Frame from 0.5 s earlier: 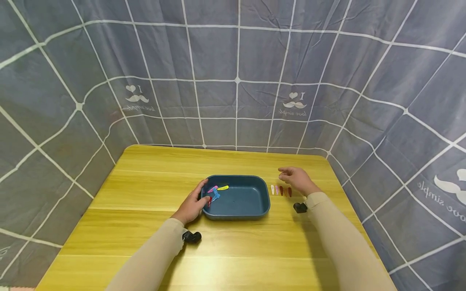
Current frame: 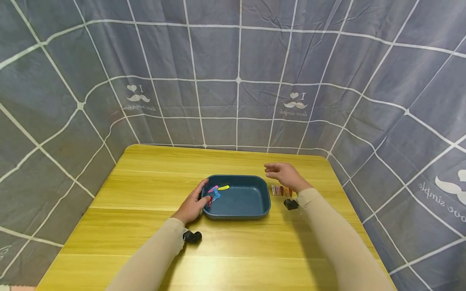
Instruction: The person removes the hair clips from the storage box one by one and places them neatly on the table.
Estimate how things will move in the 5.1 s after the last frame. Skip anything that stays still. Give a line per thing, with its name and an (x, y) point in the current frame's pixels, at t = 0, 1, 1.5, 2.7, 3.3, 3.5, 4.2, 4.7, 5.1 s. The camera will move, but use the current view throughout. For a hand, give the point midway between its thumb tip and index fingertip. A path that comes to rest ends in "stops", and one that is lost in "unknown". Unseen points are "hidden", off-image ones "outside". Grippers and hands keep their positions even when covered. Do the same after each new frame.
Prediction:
right hand: (263, 170) (245, 172) (236, 175) (216, 185) (210, 195) (207, 198) (208, 200) stops

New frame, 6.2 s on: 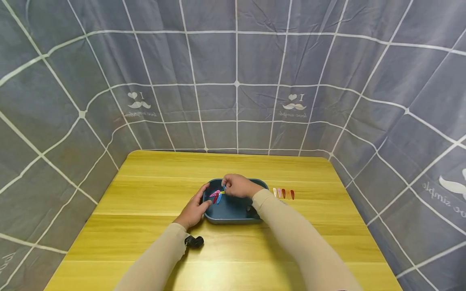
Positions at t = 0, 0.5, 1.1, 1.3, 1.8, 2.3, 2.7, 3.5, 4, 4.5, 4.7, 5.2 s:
blue hair clip: (225, 188) (232, 184) (240, 178) (245, 175) (263, 169) (283, 171) (295, 177) (299, 190) stops
right hand: (222, 190) (229, 185) (236, 177) (241, 175) (260, 169) (279, 171) (290, 176) (296, 187) (294, 190) stops

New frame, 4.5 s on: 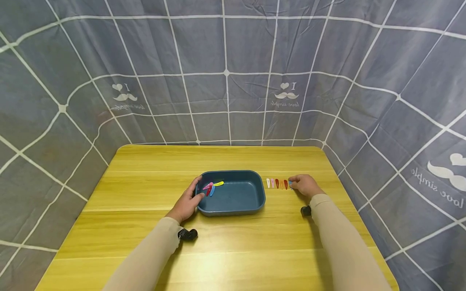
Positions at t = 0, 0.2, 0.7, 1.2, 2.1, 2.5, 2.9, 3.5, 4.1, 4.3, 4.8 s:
right hand: (288, 183) (288, 182) (288, 182) (288, 183) (288, 183) (288, 184) (287, 184) (288, 183) (288, 179) (280, 170) (246, 168)

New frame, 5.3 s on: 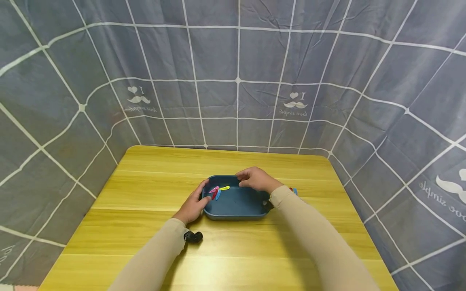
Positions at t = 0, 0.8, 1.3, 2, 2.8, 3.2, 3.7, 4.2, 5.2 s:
right hand: (235, 181) (222, 188) (214, 192) (209, 198) (212, 198) (213, 198) (214, 200) (216, 199) (218, 189)

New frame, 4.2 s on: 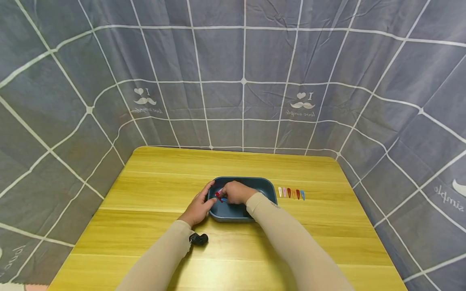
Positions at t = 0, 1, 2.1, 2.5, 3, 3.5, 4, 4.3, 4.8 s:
blue hair clip: (225, 197) (227, 192) (264, 171) (282, 172) (302, 178) (310, 187) (309, 192) stops
right hand: (221, 200) (224, 191) (260, 169) (279, 170) (299, 177) (308, 186) (307, 190) stops

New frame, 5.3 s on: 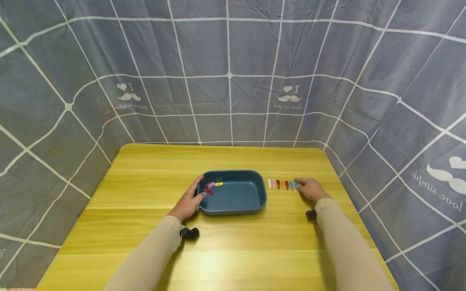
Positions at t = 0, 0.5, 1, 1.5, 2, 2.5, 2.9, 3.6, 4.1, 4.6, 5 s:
right hand: (294, 183) (294, 183) (293, 183) (294, 184) (294, 184) (294, 185) (294, 185) (287, 172) (253, 167) (233, 173) (226, 176)

